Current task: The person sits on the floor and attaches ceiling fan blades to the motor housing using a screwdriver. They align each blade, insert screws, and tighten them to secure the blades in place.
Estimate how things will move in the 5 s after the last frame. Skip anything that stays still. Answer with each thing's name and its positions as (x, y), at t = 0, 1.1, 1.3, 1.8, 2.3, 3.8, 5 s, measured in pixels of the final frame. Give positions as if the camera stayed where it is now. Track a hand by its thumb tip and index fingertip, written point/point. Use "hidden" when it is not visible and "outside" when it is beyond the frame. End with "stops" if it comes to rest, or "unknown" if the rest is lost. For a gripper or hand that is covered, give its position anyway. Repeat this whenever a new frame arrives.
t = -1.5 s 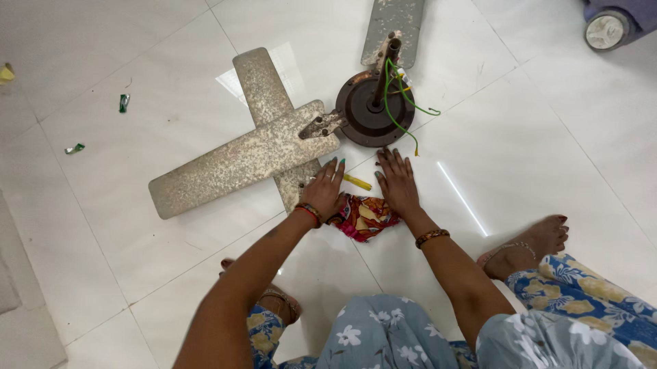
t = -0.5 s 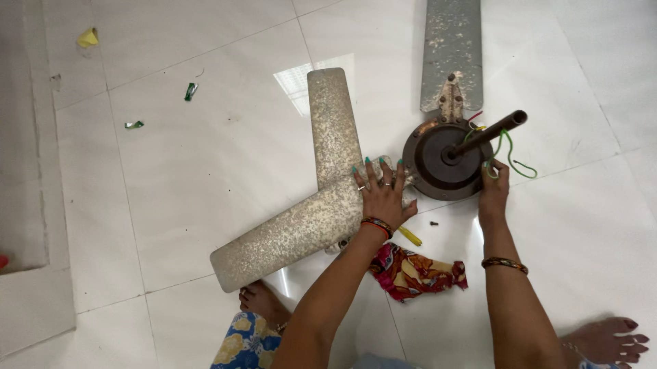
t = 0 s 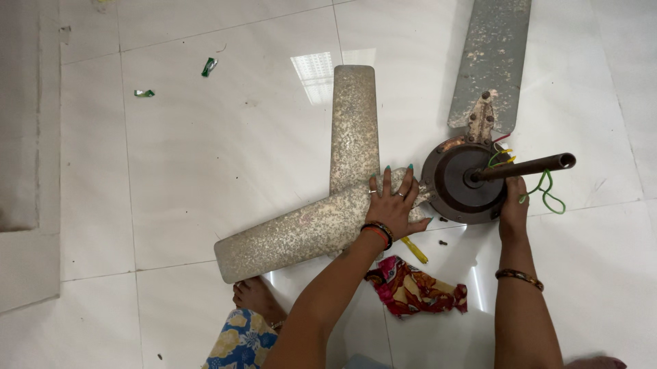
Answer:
speckled metal fan blade: (318, 228) (317, 227) (318, 227) (314, 225) (314, 226) (323, 127) (323, 127)
brown fan motor with downrod and attached blade: (467, 180) (465, 179) (465, 179) (465, 179) (472, 183) (478, 193) (478, 193)
left hand: (428, 222)/(413, 182) (425, 221)/(409, 179) (425, 221)/(411, 178) (426, 220)/(413, 178) (429, 223)/(416, 180) (390, 235)/(383, 197) (340, 136)/(355, 82)
right hand: (512, 172)/(499, 169) (468, 249)/(466, 233) (475, 250)/(468, 237) (459, 214)/(505, 193) (476, 224)/(484, 206) (460, 276)/(482, 255) (410, 246)/(415, 240)

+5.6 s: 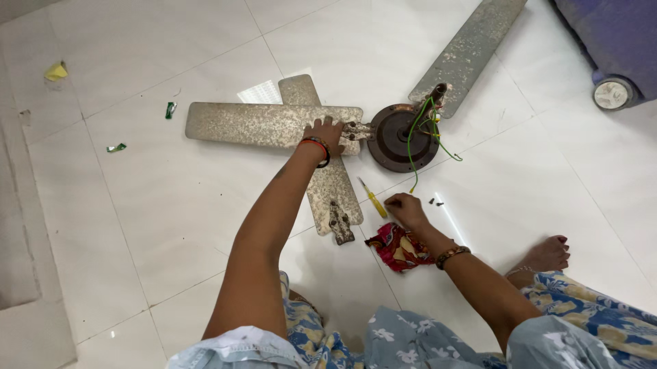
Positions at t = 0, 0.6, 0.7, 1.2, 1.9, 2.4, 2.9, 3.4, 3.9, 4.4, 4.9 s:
speckled metal fan blade: (277, 126) (275, 131) (272, 127) (274, 127) (280, 107) (270, 119) stops
small dark screw: (387, 203) (370, 127) hidden hidden hidden hidden hidden hidden hidden hidden hidden
left hand: (342, 151)/(339, 127) (334, 151)/(345, 125) (339, 148)/(353, 122) (344, 144)/(367, 123) (336, 152)/(366, 127) (327, 153)/(365, 126) (331, 157)/(364, 126) (335, 159)/(363, 125) (329, 154)/(362, 129) stops
right hand: (387, 206)/(386, 203) (390, 130)/(380, 125) (380, 130)/(376, 127) (379, 133)/(370, 129) (375, 143)/(375, 135) (376, 139)/(370, 134) (376, 140)/(369, 136) (371, 143)/(369, 134) (374, 140)/(370, 131) stops

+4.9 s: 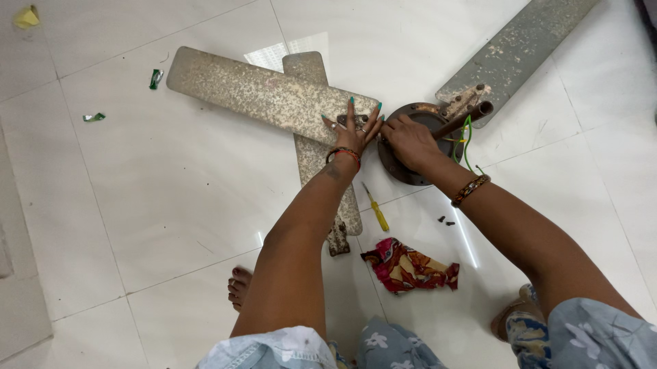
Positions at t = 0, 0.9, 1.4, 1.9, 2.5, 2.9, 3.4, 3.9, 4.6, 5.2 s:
speckled metal fan blade: (274, 97) (270, 103) (270, 110) (270, 111) (269, 116) stops
left hand: (338, 146)/(382, 118) (337, 159)/(380, 123) (337, 157)/(378, 124) (334, 158)/(379, 124) (342, 151)/(380, 122) (339, 151)/(381, 123) (348, 158)/(380, 125) stops

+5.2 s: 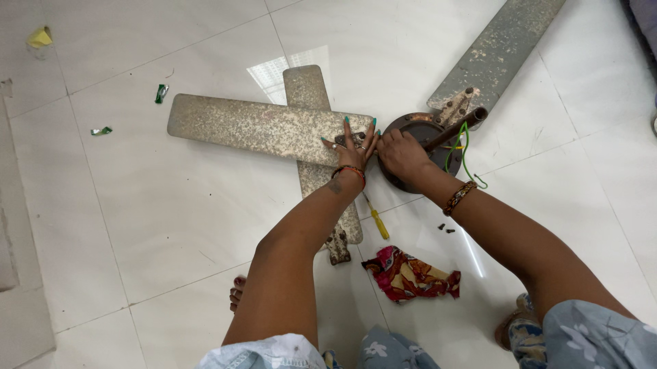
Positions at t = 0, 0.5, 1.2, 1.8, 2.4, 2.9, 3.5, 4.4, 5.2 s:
speckled metal fan blade: (273, 130) (272, 131) (275, 129) (274, 127) (275, 117) (274, 118) (274, 118) (275, 124) (275, 124)
right hand: (384, 155)/(387, 148) (388, 156)/(384, 145) (369, 204)/(361, 191) (388, 163)/(385, 154) (389, 152)/(384, 145) (390, 159)/(382, 148) (387, 160)/(382, 149) (388, 163)/(384, 152) (388, 165)/(389, 153)

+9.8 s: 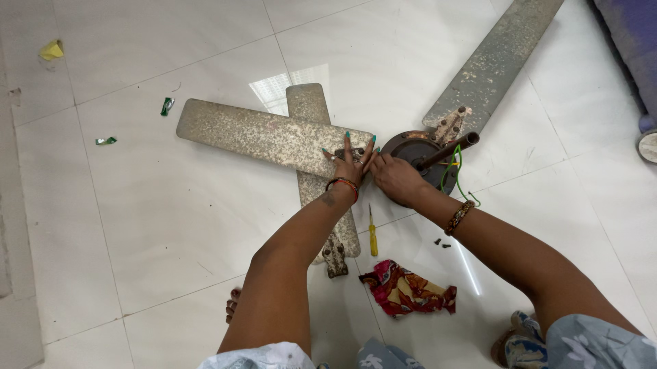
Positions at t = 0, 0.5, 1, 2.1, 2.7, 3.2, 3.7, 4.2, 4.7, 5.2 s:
right hand: (385, 181)/(381, 167) (386, 182)/(376, 167) (351, 207)/(357, 187) (383, 188)/(378, 177) (385, 176)/(379, 168) (384, 178)/(377, 166) (384, 177)/(377, 161) (382, 176)/(382, 166) stops

